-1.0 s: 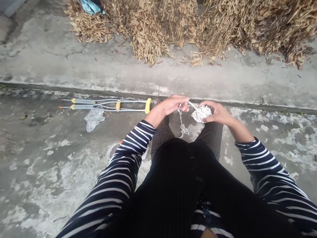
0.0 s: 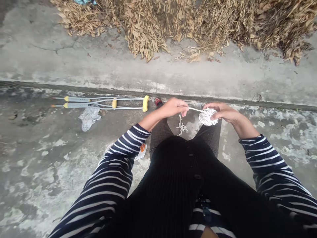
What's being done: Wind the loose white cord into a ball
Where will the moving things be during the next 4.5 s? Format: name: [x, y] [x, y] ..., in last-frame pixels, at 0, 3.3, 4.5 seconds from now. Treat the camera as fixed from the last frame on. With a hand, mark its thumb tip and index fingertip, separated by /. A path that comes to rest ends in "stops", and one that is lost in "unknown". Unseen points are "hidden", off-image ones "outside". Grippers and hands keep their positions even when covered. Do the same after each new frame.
ball of white cord: [208, 117] [241, 33] [213, 73]
right hand: [209, 119]/[203, 111] [240, 36]/[245, 15] [215, 75]/[216, 68]

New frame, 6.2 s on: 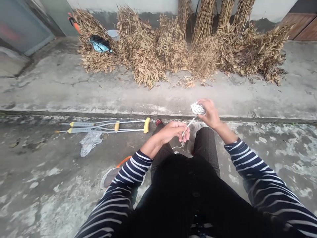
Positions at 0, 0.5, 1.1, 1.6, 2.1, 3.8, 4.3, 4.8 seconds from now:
ball of white cord: [198, 108] [192, 131] [198, 126] [198, 133] [195, 137] [241, 60] [245, 39] [206, 104]
left hand: [190, 129]/[188, 133] [184, 113]/[184, 117] [193, 118]/[195, 113] [187, 118]/[187, 120] [184, 122]/[181, 127] [192, 127]/[189, 132] [184, 113]/[184, 114] [195, 102]/[196, 96]
right hand: [200, 114]/[197, 105] [197, 136]/[191, 123] [203, 128]/[192, 117] [202, 135]/[194, 124] [199, 140]/[190, 129] [242, 65]/[229, 67] unknown

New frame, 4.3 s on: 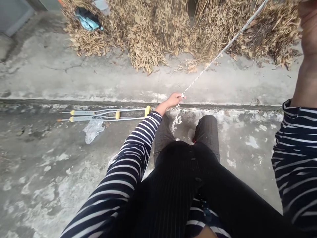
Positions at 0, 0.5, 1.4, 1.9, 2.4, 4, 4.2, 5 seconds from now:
ball of white cord: [263, 5] [210, 88] [210, 120] [209, 111] [214, 97] [253, 32] [268, 24] [210, 77]
left hand: [185, 100]/[186, 101] [198, 87]/[199, 80] [195, 103]/[189, 112] [198, 110]/[194, 118] [198, 107]/[196, 113] [192, 116]/[193, 121] [189, 124]/[189, 127] [212, 92]/[209, 90]

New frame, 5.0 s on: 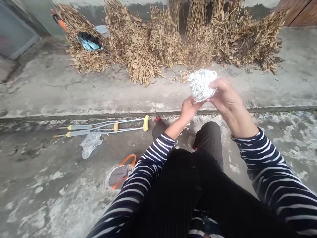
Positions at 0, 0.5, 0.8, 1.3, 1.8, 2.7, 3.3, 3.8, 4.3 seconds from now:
ball of white cord: [203, 85] [211, 99] [207, 100] [200, 101] [211, 93] [205, 91] [191, 121] [192, 130] [206, 115]
left hand: [206, 98]/[203, 97] [193, 106]/[193, 108] [195, 112]/[195, 115] [198, 128]/[196, 131] [187, 124]/[189, 125] [194, 124]/[191, 128] [183, 111]/[182, 115] [185, 120]/[183, 124] [191, 132]/[193, 127]
right hand: [206, 84]/[208, 83] [215, 99]/[207, 91] [212, 99]/[204, 95] [198, 107]/[201, 95] [210, 97]/[215, 84] [201, 97]/[206, 83] [193, 124]/[188, 115] [193, 132]/[189, 124] [208, 113]/[197, 108]

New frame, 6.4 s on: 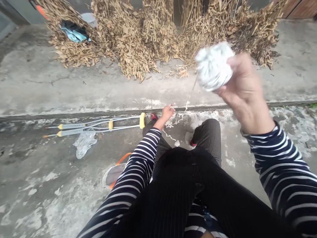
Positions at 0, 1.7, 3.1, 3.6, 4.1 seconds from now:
ball of white cord: [214, 66] [247, 32] [214, 76] [238, 66] [286, 3]
left hand: [176, 109]/[176, 105] [173, 116]/[173, 113] [187, 88]/[189, 82] [176, 116]/[178, 120] [184, 131]/[183, 132]
right hand: [211, 70]/[205, 63] outside [223, 66]/[215, 50] [261, 53]/[247, 39] unknown

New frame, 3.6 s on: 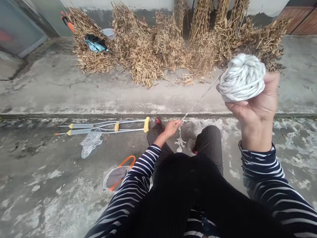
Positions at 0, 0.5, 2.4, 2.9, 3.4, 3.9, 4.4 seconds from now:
ball of white cord: [242, 78] [283, 28] [227, 95] [210, 105] [210, 102] [199, 102] [193, 108]
left hand: [180, 121]/[182, 125] [187, 137]/[186, 138] [184, 131]/[183, 131] [198, 111]/[198, 109] [193, 108]/[192, 113] [197, 115]/[196, 120] [197, 119]/[195, 125]
right hand: [260, 70]/[248, 57] outside [230, 89]/[215, 84] [214, 101]/[212, 99] [215, 98]/[209, 96] [199, 107]/[197, 94] [193, 117]/[192, 101]

